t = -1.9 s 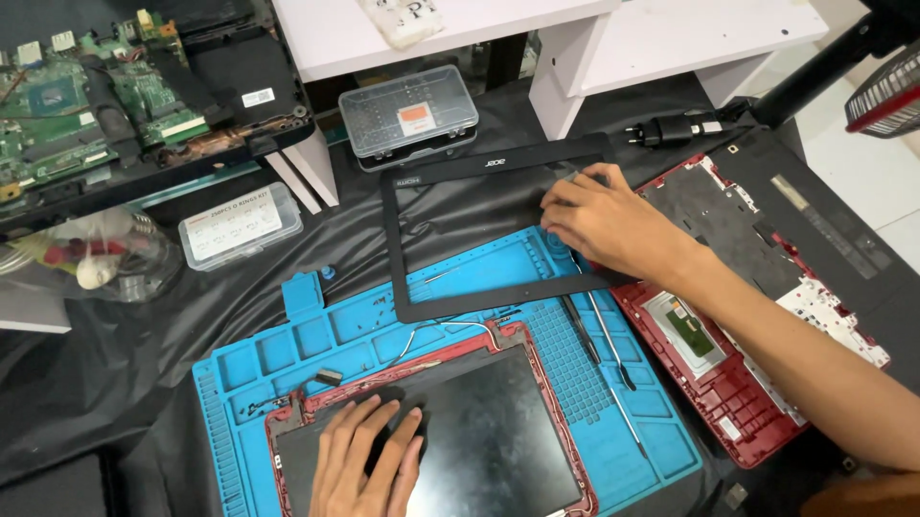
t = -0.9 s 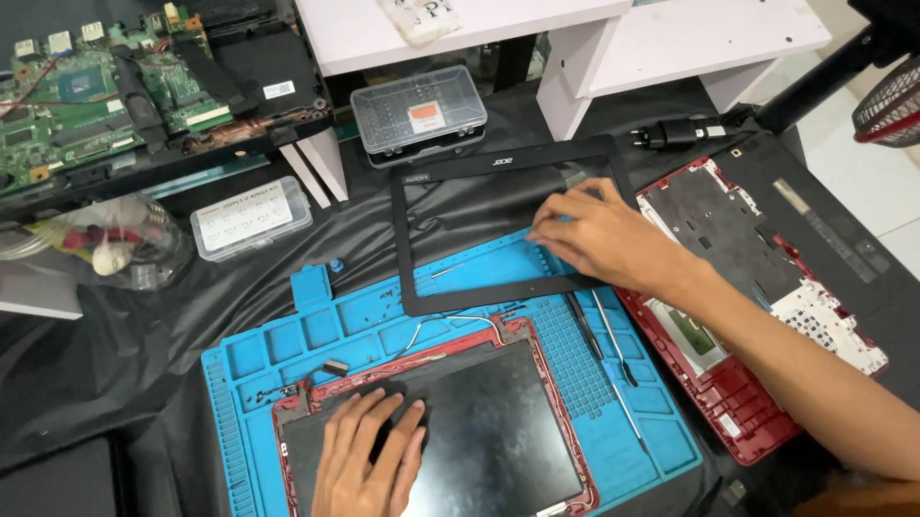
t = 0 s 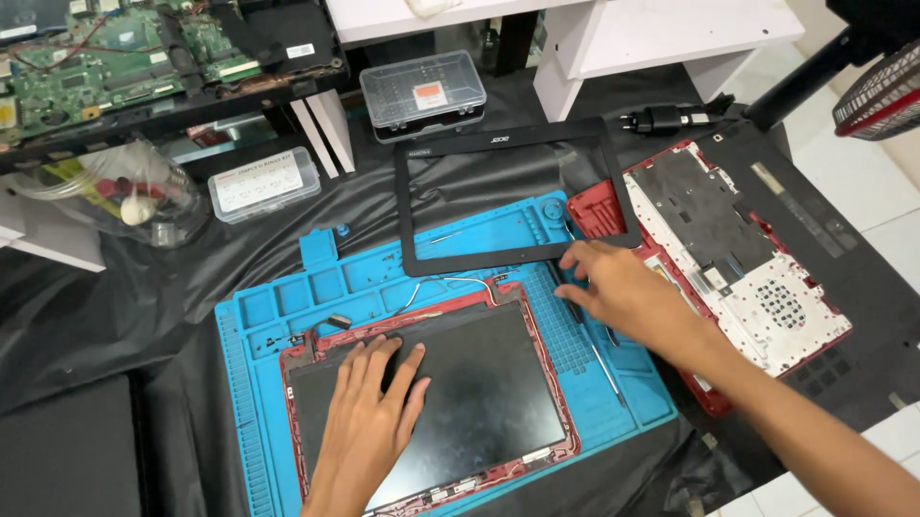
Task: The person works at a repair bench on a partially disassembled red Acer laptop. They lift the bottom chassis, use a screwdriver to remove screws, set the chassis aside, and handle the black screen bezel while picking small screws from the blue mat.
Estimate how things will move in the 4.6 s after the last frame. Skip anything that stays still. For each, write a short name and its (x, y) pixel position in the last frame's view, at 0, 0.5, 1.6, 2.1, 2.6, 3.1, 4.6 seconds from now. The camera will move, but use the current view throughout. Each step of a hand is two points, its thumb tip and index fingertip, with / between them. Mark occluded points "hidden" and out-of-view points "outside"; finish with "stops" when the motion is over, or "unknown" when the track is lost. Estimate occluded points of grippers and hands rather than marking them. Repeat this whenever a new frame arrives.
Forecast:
black and blue precision screwdriver: (589, 336) (588, 333) (550, 256) (511, 257) (507, 260) (494, 257) (620, 171)
left hand: (424, 383)/(415, 346) (425, 387)/(417, 347) (420, 380)/(418, 345) (433, 355)/(431, 325) (506, 272)/(507, 245) (517, 278)/(489, 258) (515, 297)/(510, 271)
right hand: (564, 291)/(567, 269) (570, 322)/(571, 276) (560, 251)/(600, 214) (522, 251)/(543, 226) (521, 265)/(525, 232) (505, 273)/(514, 231) (687, 106)/(725, 46)

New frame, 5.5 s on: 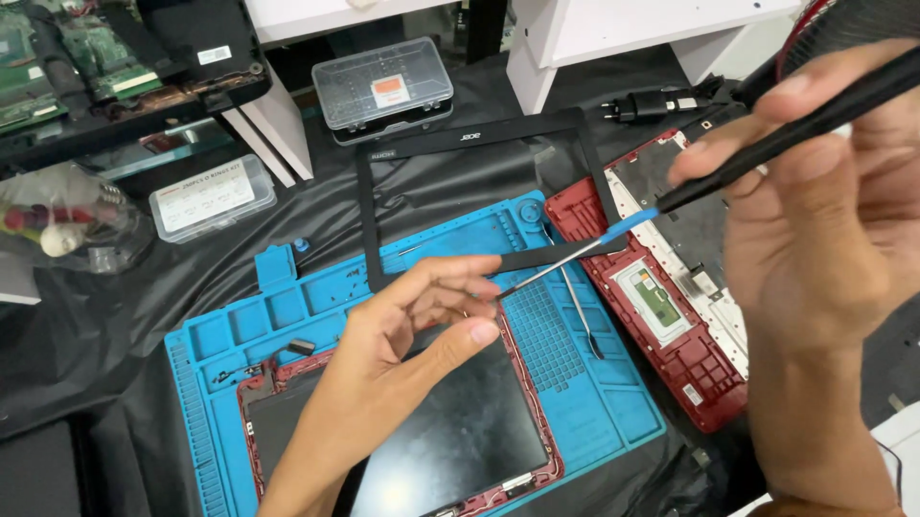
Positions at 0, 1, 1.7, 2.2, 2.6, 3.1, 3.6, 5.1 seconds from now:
black and blue precision screwdriver: (661, 207) (741, 230) (773, 254) (780, 264) (772, 259) (769, 270) (769, 272) (736, 230)
left hand: (491, 327)/(501, 278) (625, 339)/(626, 321) (637, 332)/(638, 316) (636, 327)/(642, 314) (635, 325)/(642, 314) (638, 323)/(648, 314) stops
right hand: (817, 140)/(797, 110) (777, 222)/(855, 183) (806, 250)/(888, 214) (807, 264)/(893, 232) (827, 270)/(903, 239) (814, 277)/(897, 245) (805, 290)/(894, 246) (763, 227)/(848, 192)

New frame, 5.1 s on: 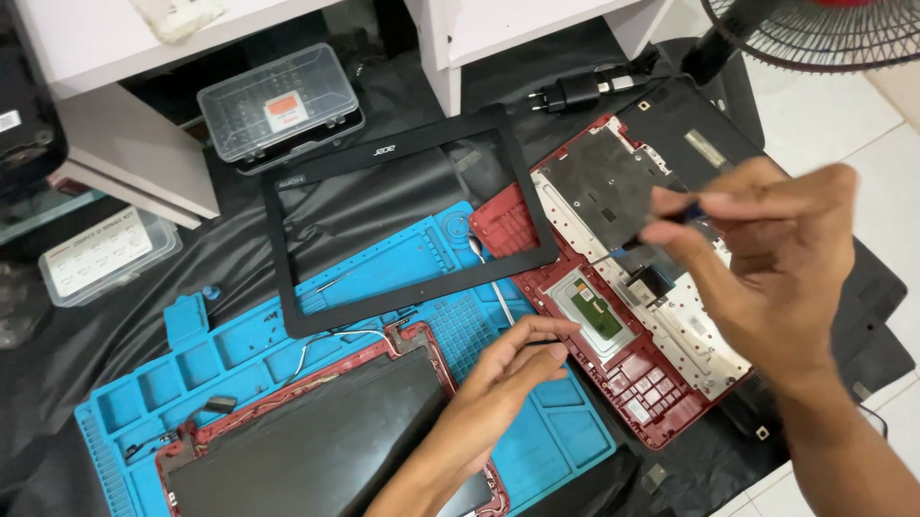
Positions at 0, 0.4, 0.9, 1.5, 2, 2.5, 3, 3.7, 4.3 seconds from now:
black and blue precision screwdriver: (635, 241) (621, 244) (617, 239) (627, 240) (633, 243) (634, 248) (629, 244) (630, 229) (496, 280)
left hand: (560, 347)/(579, 335) (562, 356)/(577, 338) (566, 359)/(573, 350) (557, 352)/(572, 345) (554, 349)/(571, 342) (547, 344)/(568, 340) (544, 343)/(565, 338) (482, 320)/(502, 307) (275, 298)/(306, 258)
right hand: (664, 235)/(743, 193) (664, 222)/(716, 196) (658, 212)/(691, 193) (678, 220)/(719, 196) (673, 233)/(725, 203) (670, 241)/(728, 209) (661, 239)/(716, 201) (686, 215)/(759, 175) (562, 241)/(634, 195)

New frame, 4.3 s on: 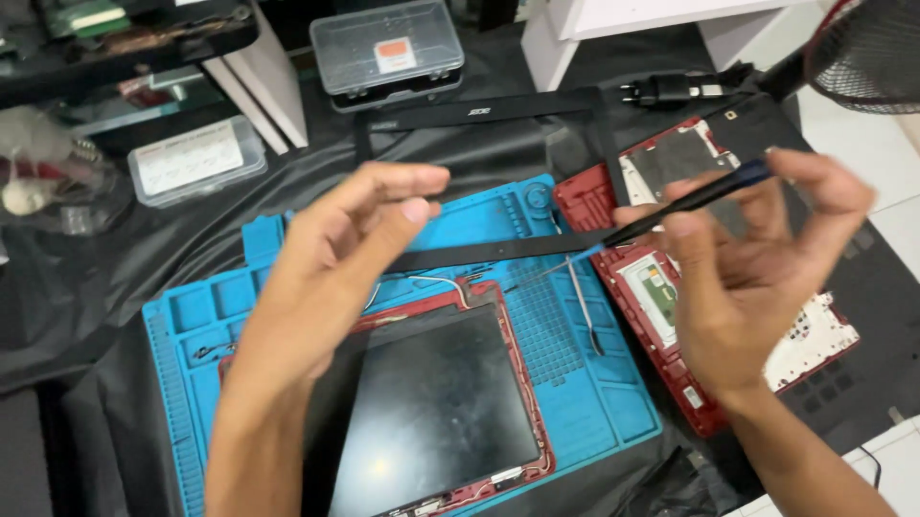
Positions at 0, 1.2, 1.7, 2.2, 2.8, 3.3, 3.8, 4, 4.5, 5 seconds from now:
black and blue precision screwdriver: (611, 241) (500, 259) (492, 251) (499, 252) (502, 255) (518, 245) (571, 241) (583, 239) (506, 252) (492, 257)
left hand: (422, 214)/(445, 185) (318, 179)/(353, 147) (388, 206)/(413, 178) (396, 207)/(419, 180) (395, 209)/(418, 180) (416, 232)/(429, 208) (468, 306)/(468, 289) (470, 293)/(468, 287) (471, 311)/(479, 217) (452, 292)/(457, 209)
right hand: (692, 210)/(785, 173) (520, 254)/(562, 214) (511, 240)/(541, 211) (518, 240)/(553, 209) (520, 241)/(559, 211) (572, 212)/(623, 187) (675, 191)/(761, 165) (705, 208)/(802, 172) (552, 236)/(593, 186) (514, 260)/(529, 222)

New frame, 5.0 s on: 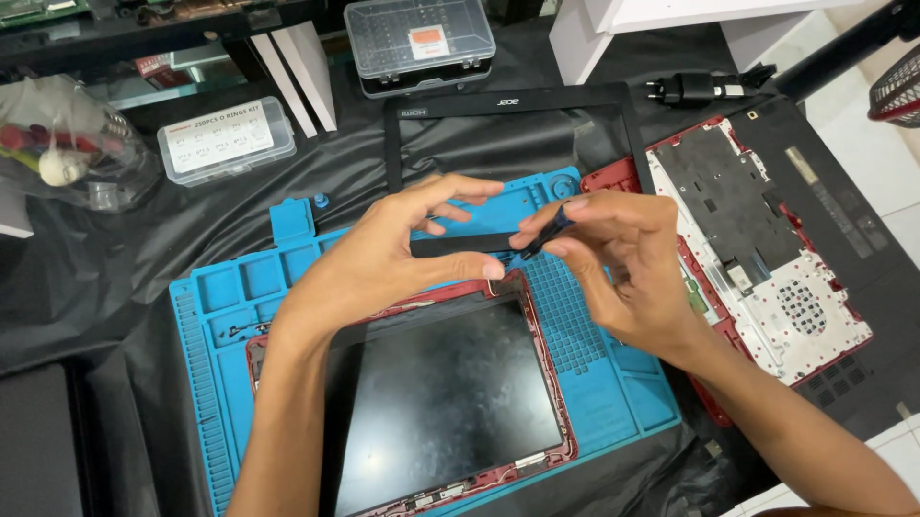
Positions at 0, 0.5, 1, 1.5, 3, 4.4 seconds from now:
black and blue precision screwdriver: (538, 243) (540, 242) (536, 236) (538, 240) (584, 268) (589, 281)
left hand: (499, 276)/(501, 193) (534, 300)/(531, 246) (539, 268)/(536, 242) (543, 268)/(536, 259) (573, 286)/(572, 276) (584, 306)/(584, 258)
right hand: (557, 247)/(581, 207) (547, 260)/(588, 219) (545, 263)/(576, 222) (546, 260)/(586, 217) (602, 284)/(628, 245) (600, 295)/(636, 256)

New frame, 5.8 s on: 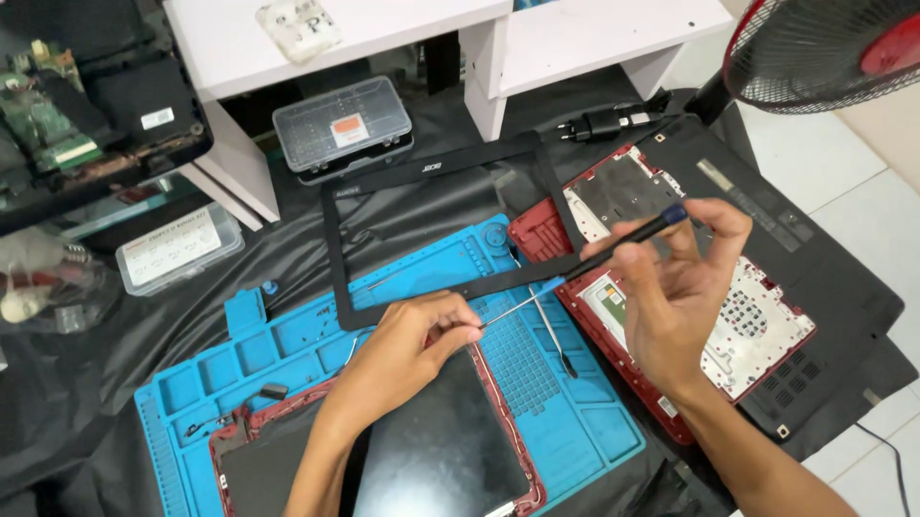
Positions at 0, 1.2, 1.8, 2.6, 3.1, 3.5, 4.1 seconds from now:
black and blue precision screwdriver: (568, 276) (677, 238) (670, 241) (668, 260) (665, 253) (676, 252) (675, 235)
left hand: (479, 334)/(473, 331) (533, 376)/(532, 335) (520, 369)/(520, 329) (573, 392)/(578, 358) (565, 333)/(566, 304) (579, 325)/(552, 293) (588, 305)/(568, 283)
right hand: (629, 251)/(687, 209) (709, 224)/(764, 185) (697, 230)/(744, 185) (657, 276)/(707, 234) (668, 256)/(714, 221) (683, 254)/(732, 216) (697, 234)/(743, 201)

